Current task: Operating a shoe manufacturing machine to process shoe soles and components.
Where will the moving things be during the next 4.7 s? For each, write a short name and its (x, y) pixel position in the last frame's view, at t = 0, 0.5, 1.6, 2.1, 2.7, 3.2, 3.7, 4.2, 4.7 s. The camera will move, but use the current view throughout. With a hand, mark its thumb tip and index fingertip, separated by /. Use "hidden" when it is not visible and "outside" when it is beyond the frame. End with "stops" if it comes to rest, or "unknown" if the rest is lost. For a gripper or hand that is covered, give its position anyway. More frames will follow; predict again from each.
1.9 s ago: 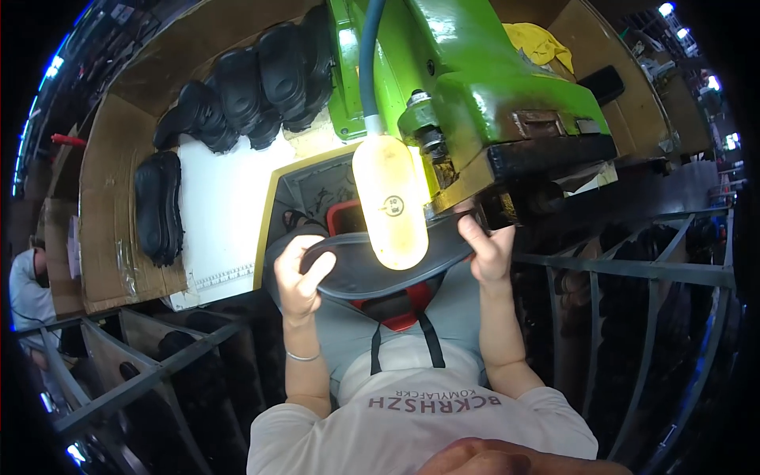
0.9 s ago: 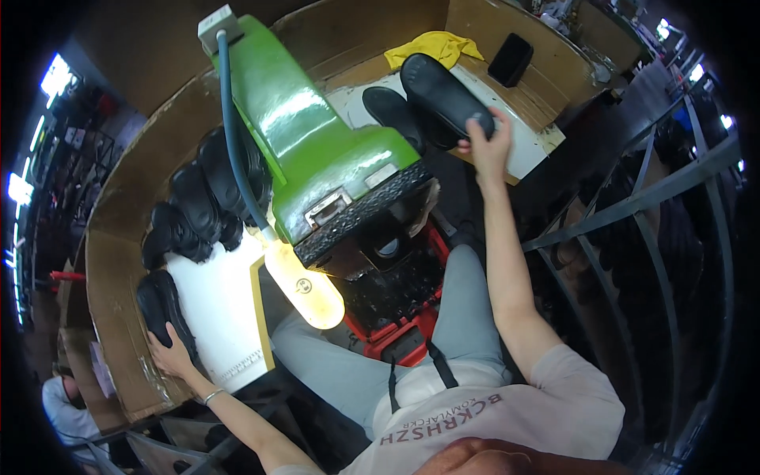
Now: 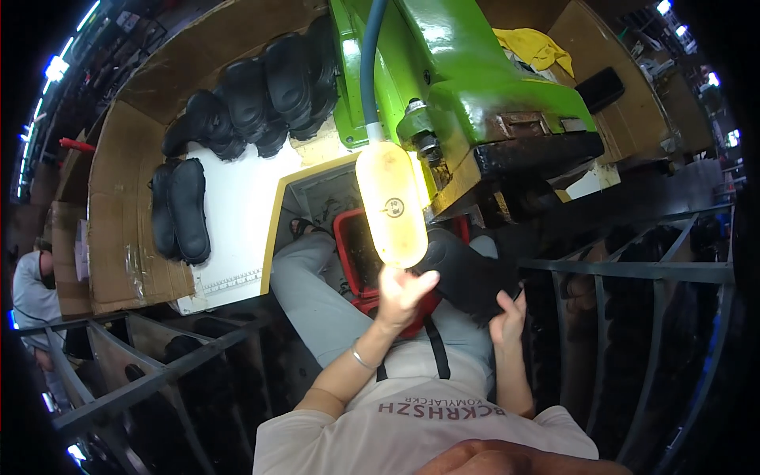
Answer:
black shoe sole: (465, 273) (449, 283) (391, 273) (442, 279) (460, 250) (418, 270) (449, 280) (486, 250) (405, 266)
left hand: (435, 275)/(421, 237) (442, 250)/(441, 249) (343, 289)/(335, 280) (437, 245)/(436, 241) (405, 256)/(397, 233) (376, 298)/(371, 279) (462, 245)/(454, 242) (433, 244)/(425, 233) (339, 277)/(331, 264)
right hand: (498, 298)/(508, 268) (449, 329)/(446, 303) (450, 230)/(456, 205) (442, 287)/(450, 257) (515, 225)/(517, 210) (421, 240)/(446, 186) (432, 329)/(427, 315) (535, 253)/(537, 239) (461, 232)/(461, 225)

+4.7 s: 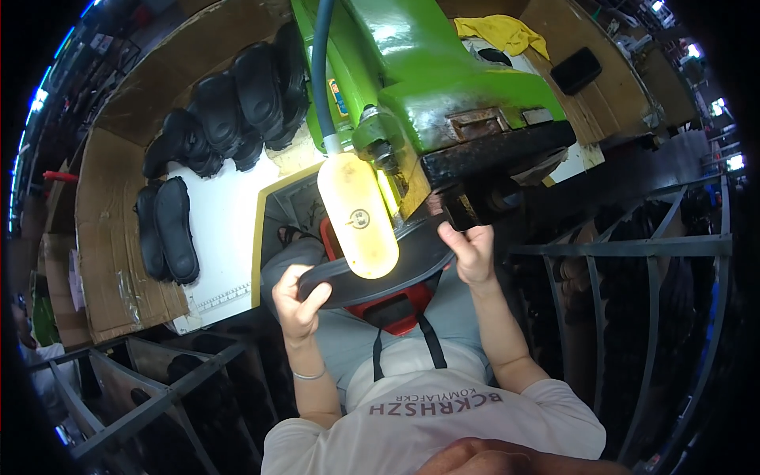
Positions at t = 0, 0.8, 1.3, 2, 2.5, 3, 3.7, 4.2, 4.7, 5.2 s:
black shoe sole: (382, 271) (481, 115) (464, 81) hidden hidden hidden hidden hidden hidden hidden
black shoe sole: (176, 229) (176, 229) (197, 222) (441, 277) (462, 264) (433, 246) (417, 267) (403, 276) (420, 283) (445, 267)
left hand: (325, 285)/(315, 273) (233, 236)/(213, 230) (207, 253)/(191, 253) (453, 261)/(448, 253) (426, 245)/(418, 233) (385, 255)/(373, 238) (410, 253)/(404, 240) (389, 263)/(385, 253) (390, 265)/(376, 247) (412, 252)/(400, 234)
right hand: (442, 229)/(442, 221) (479, 135)/(489, 118) (459, 124)/(465, 107) (436, 318)/(434, 294) (493, 298)/(496, 266) (491, 217)/(492, 194) (439, 232)/(446, 211) (428, 236)/(432, 221) (437, 324)/(432, 304) (467, 316)/(470, 295)

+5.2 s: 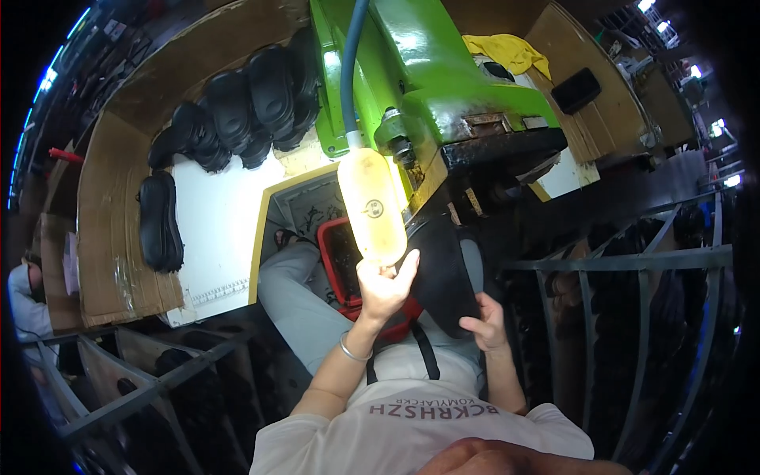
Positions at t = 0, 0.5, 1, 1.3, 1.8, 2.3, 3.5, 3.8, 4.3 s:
black shoe sole: (442, 273) (462, 245) (373, 275) (416, 273) (418, 271) (439, 272) (461, 269) (534, 150) hidden
left hand: (411, 257)/(400, 239) (413, 253)/(405, 237) (318, 281)/(309, 272) (404, 317)/(398, 307) (416, 260)/(410, 248) (408, 256)/(400, 243) (348, 295)/(338, 277) (158, 247)/(137, 248) (165, 241)/(150, 247)
right hand: (461, 322)/(464, 302) (518, 215)/(519, 201) (431, 234)/(433, 206) (415, 239)/(437, 183) (426, 248)/(452, 225) (470, 304)/(471, 294) (439, 295)/(452, 271) (533, 168)/(532, 159) (509, 124)/(519, 122)

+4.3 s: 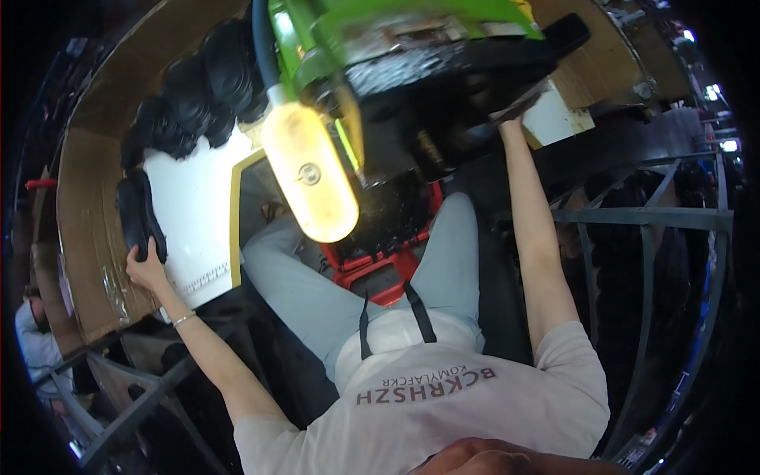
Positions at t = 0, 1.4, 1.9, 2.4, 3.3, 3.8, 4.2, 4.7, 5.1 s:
black shoe sole: (138, 214) (444, 217) (347, 238) (406, 191) (412, 201) (351, 256) (409, 236) (432, 213) (350, 247)
left hand: (146, 246)/(133, 255) (402, 210)/(395, 203) (320, 242)/(311, 227) (384, 230)/(365, 210) (378, 215)/(363, 198) (333, 290)/(323, 273) (402, 203)/(398, 201) (390, 227)/(376, 208) (315, 255)/(306, 239)
right hand: (485, 71)/(496, 69) (507, 214)/(512, 192) (441, 175)/(445, 149) (484, 145)/(493, 123) (485, 131)/(492, 107) (390, 199)/(396, 172) (416, 270)/(417, 239) (496, 217)/(495, 198) (429, 193)/(427, 165)

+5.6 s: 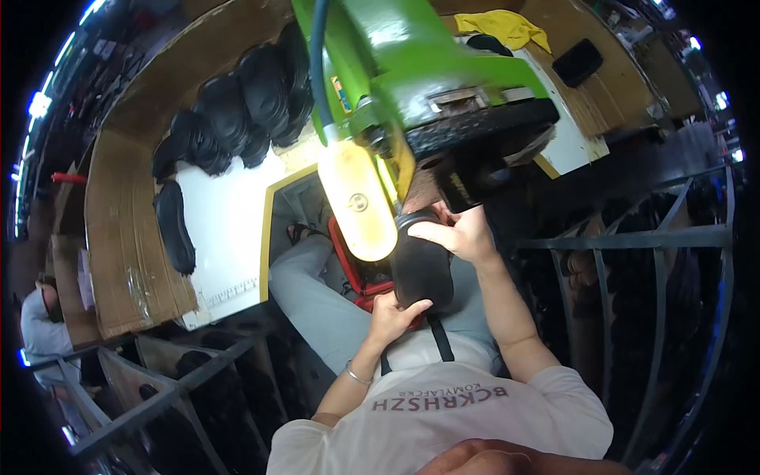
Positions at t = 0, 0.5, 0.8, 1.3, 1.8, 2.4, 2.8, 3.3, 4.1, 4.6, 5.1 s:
black shoe sole: (422, 264) (469, 93) (469, 75) hidden hidden hidden hidden hidden hidden hidden hidden
black shoe sole: (173, 227) (175, 217) (214, 239) (426, 268) (456, 265) (429, 236) (407, 264) (435, 270) (387, 255) (428, 255) (420, 261)
left hand: (422, 302)/(415, 286) (191, 243)/(170, 245) (212, 276)/(190, 273) (423, 259)/(418, 238) (434, 237)/(430, 225) (388, 255)/(377, 233) (385, 308)/(383, 288) (419, 250)/(411, 233) (348, 251)/(338, 232) (421, 295)/(413, 283) (421, 248)/(416, 237)
right hand: (423, 232)/(430, 190) (498, 146)/(490, 136) (469, 106)/(454, 102) (441, 303)/(438, 279) (482, 308)/(484, 270) (496, 203)/(502, 178) (432, 223)/(437, 188) (451, 318)/(447, 296) (463, 203)/(461, 180) (428, 217)/(446, 182) (435, 221)/(451, 205)

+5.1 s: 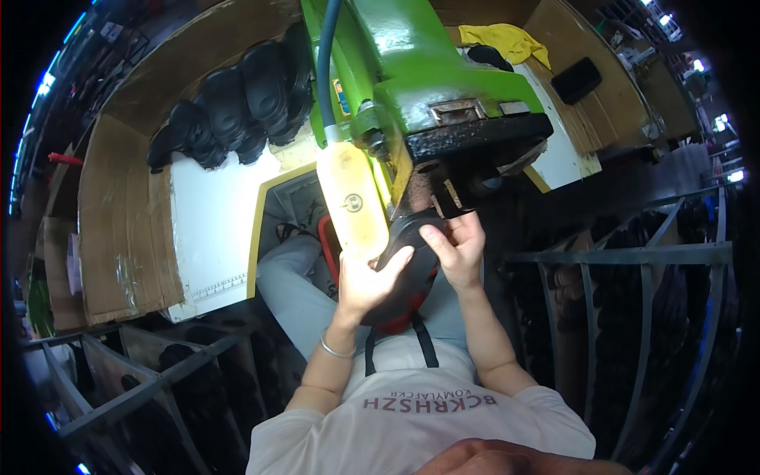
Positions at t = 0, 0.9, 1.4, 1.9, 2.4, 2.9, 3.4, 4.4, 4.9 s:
black shoe sole: (406, 267) (456, 241) (372, 266) (530, 145) (490, 57) stops
black shoe sole: (264, 81) (264, 81) (264, 81) (264, 81) (239, 204) (431, 269) (458, 254) (396, 262) (377, 267)
left hand: (408, 255)/(403, 243) (399, 247)/(389, 226) (339, 308)/(326, 301) (274, 138)/(260, 129) (236, 239)/(208, 215) (433, 255)/(428, 248) (411, 241)/(406, 230) (367, 291)/(362, 275) (343, 270)/(330, 252)
right hand: (423, 228)/(440, 213) (503, 229)/(511, 218) (401, 232)/(413, 218) (510, 165)/(516, 153) (484, 131)/(501, 119) (428, 311)/(427, 290) (503, 266)/(508, 244) (432, 218)/(442, 199) (438, 221)/(446, 204)

